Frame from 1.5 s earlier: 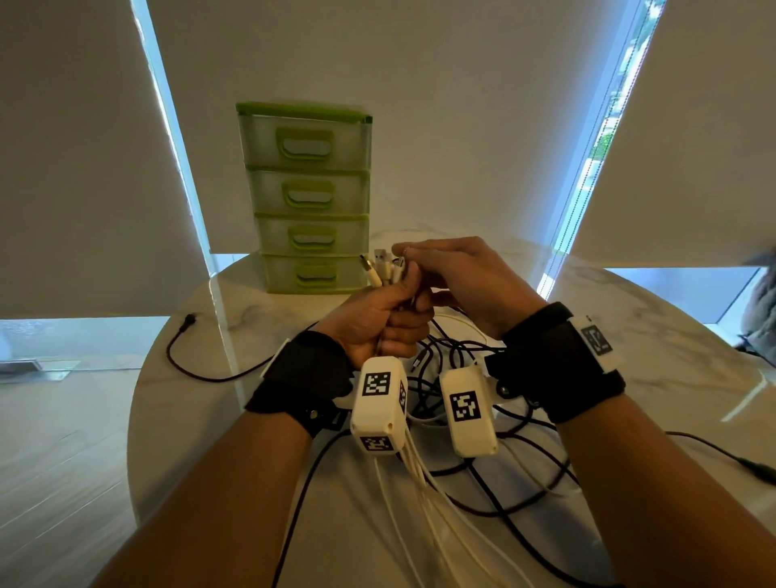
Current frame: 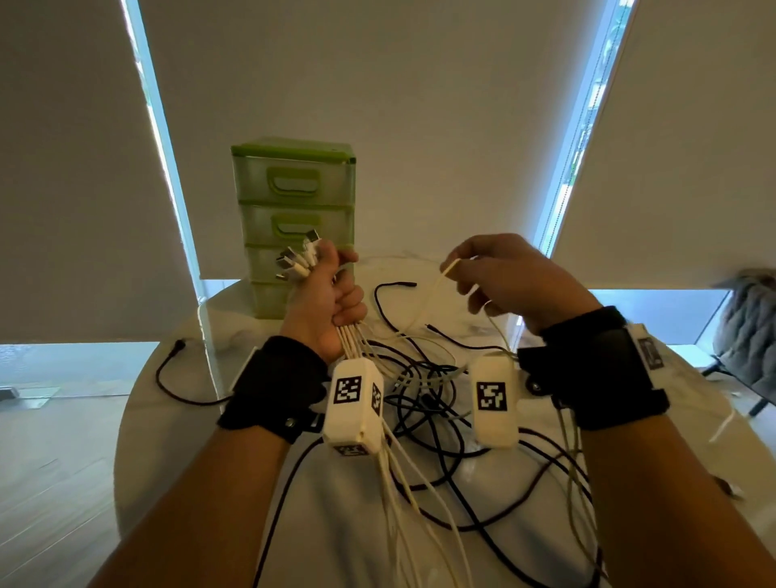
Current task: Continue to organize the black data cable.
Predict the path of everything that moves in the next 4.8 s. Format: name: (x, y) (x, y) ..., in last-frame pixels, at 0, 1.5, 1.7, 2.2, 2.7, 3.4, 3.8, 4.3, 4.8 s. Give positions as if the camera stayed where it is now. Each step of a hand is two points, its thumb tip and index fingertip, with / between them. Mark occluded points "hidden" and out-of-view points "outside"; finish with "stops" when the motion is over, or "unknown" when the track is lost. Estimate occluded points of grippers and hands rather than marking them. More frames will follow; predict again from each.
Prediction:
bundle of white data cables: (349, 337) (335, 331) (317, 324) (324, 326) (378, 373) (349, 345) (361, 358) (352, 349) (364, 351)
tangled black data cables: (424, 394) (424, 394) (424, 394) (395, 399) (447, 330) (447, 330) (447, 330) (413, 342) (435, 378)
left hand: (326, 241)/(354, 260) (327, 234)/(354, 225) (304, 221)/(330, 201) (311, 221)/(342, 196) (441, 304)/(444, 309) (358, 249)/(383, 250) (397, 263)/(408, 274) (357, 244)/(374, 255) (381, 247)/(404, 254)
right hand: (444, 266)/(443, 273) (409, 356)/(417, 365) (399, 372)/(379, 357) (394, 345)/(393, 363) (436, 251)/(428, 272) (499, 283)/(509, 275) (423, 256)/(411, 271) (421, 353)/(428, 363) (394, 300)/(386, 295)

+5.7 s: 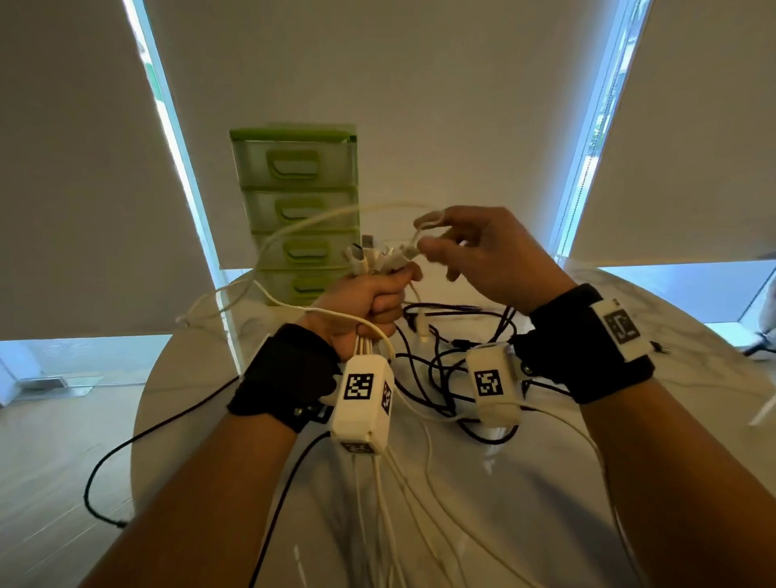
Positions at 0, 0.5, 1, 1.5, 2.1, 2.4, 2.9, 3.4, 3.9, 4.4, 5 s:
bundle of white data cables: (364, 343) (343, 341) (290, 379) (478, 570) outside outside outside outside outside outside outside
left hand: (409, 268)/(417, 275) (435, 276)/(427, 280) (379, 237)/(403, 263) (607, 208)/(563, 433) (683, 317)/(742, 571) unknown
right hand: (415, 240)/(412, 220) (465, 226)/(443, 253) (510, 418)/(468, 401) outside outside outside outside outside outside outside outside/(712, 480)

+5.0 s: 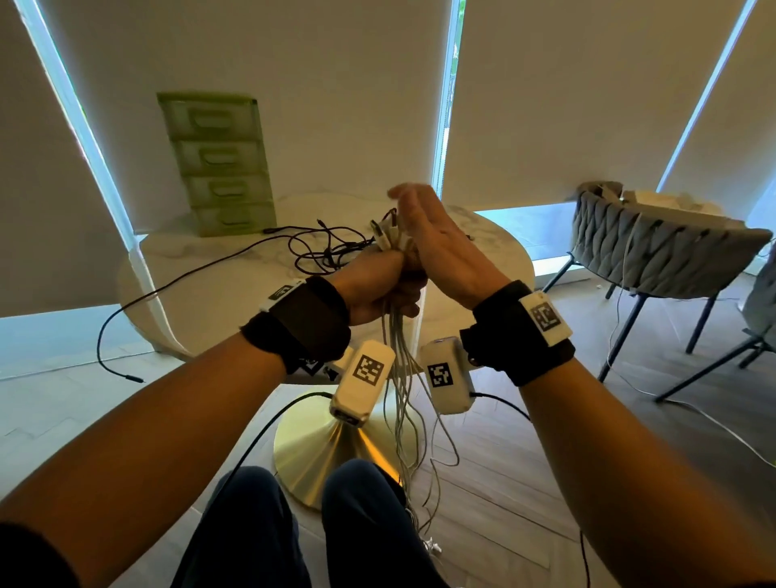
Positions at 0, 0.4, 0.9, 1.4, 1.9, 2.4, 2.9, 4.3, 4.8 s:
bundle of white data cables: (395, 333) (364, 312) (304, 282) (238, 240) (239, 293) (237, 281) (243, 280) (292, 248) (293, 252)
tangled black data cables: (327, 249) (327, 249) (327, 249) (327, 249) (311, 249) (349, 265) (342, 253) (357, 260) (357, 260)
left hand: (420, 260)/(420, 271) (380, 230)/(391, 236) (301, 174)/(315, 187) (199, 154)/(195, 190) (203, 183)/(197, 211) (222, 220)/(247, 231) (232, 230)/(249, 238) (288, 194)/(303, 198) (309, 208)/(312, 206)
right hand: (401, 193)/(385, 197) (343, 180)/(331, 193) (261, 147)/(273, 133) (241, 249)/(249, 279) (308, 279)/(314, 251) (372, 259)/(359, 265) (320, 238)/(337, 245) (322, 220)/(314, 221) (302, 184)/(293, 185)

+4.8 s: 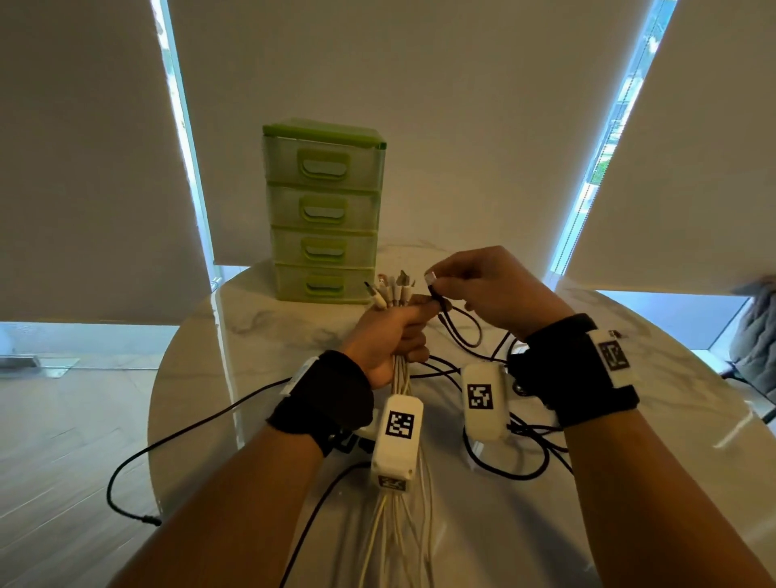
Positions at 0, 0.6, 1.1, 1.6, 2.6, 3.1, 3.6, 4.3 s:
bundle of white data cables: (400, 373) (395, 377) (400, 365) (402, 368) (358, 303) (320, 284) (363, 216) (364, 366)
black data cable: (461, 333) (454, 336) (467, 343) (449, 329) (403, 290) (433, 272) (496, 175) (591, 398)
left hand: (434, 308)/(444, 311) (432, 316)/(426, 327) (424, 305)/(428, 314) (422, 302)/(438, 306) (322, 130)/(386, 176) (390, 150)/(412, 170) outside/(464, 30) (523, 250)/(539, 310)
right hand: (435, 276)/(421, 274) (415, 288)/(399, 278) (415, 273)/(389, 263) (399, 264)/(385, 286) (400, 328)/(393, 335) (506, 193)/(477, 201) (497, 310)/(500, 325) (629, 280)/(575, 281)

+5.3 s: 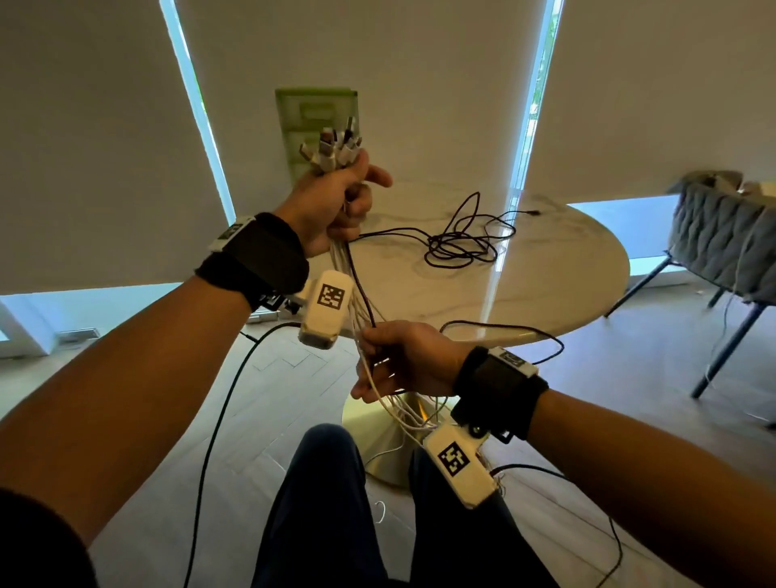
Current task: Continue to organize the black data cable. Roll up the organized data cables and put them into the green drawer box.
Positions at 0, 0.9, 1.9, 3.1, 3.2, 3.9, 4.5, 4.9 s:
bundle of white data cables: (346, 273) (424, 333) (542, 336) (561, 334) (573, 323) (531, 354) (513, 354) (524, 341)
black data cable: (366, 306) (444, 350) (555, 342) hidden hidden (544, 379) (531, 383) (543, 365)
left hand: (363, 151)/(386, 184) (436, 214)/(454, 249) (556, 256)/(570, 292) (571, 256)/(580, 291) (577, 246)/(587, 279) (564, 266)/(549, 298) (535, 297)/(538, 307) (548, 235)/(553, 263)
right hand: (364, 333)/(368, 354) (463, 349)/(455, 375) (538, 360)/(535, 355) (573, 338)/(565, 335) (601, 330)/(598, 329) (571, 334)/(566, 343) (510, 245)/(494, 271) (522, 274)/(513, 259)

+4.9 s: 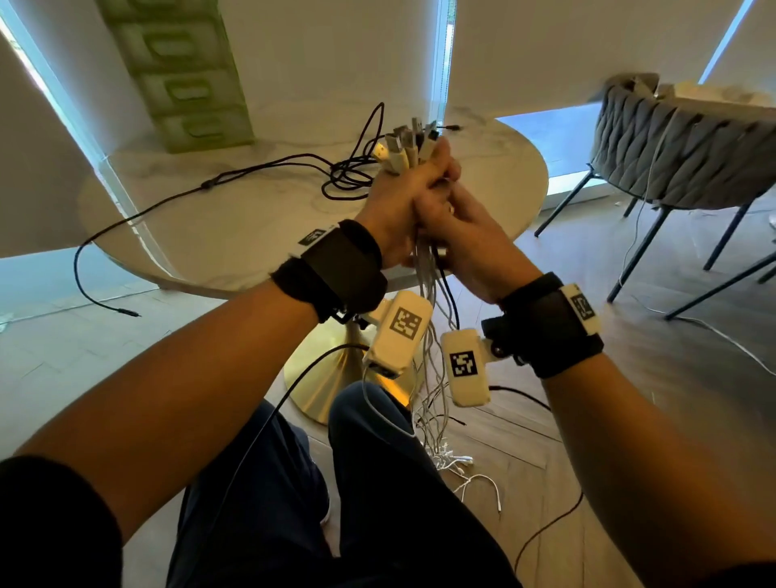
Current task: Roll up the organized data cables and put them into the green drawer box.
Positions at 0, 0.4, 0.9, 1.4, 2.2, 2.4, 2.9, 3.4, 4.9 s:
bundle of white data cables: (427, 276) (457, 262) (457, 278) (458, 273) (344, 263) (302, 243) (268, 213) (278, 160) (288, 168)
black data cable: (449, 301) (467, 273) (469, 291) (474, 288) (375, 310) (356, 320) (310, 271) (325, 247) (323, 234)
tangled black data cables: (348, 172) (348, 172) (348, 172) (348, 172) (348, 172) (348, 172) (348, 164) (365, 156) (378, 193)
left hand: (443, 143)/(451, 178) (479, 103)/(482, 155) (477, 113)/(475, 160) (468, 116)/(464, 162) (347, 156)/(357, 176) (299, 142)/(312, 146) (253, 113)/(276, 132) (255, 76)/(274, 82) (273, 96)/(290, 106)
right hand: (416, 195)/(409, 178) (427, 321)/(440, 341) (485, 346)/(488, 355) (496, 331)/(501, 337) (261, 85)/(280, 141) (232, 91)/(251, 133) (356, 182)/(351, 176) (379, 141)/(382, 141) (399, 134)/(408, 129)

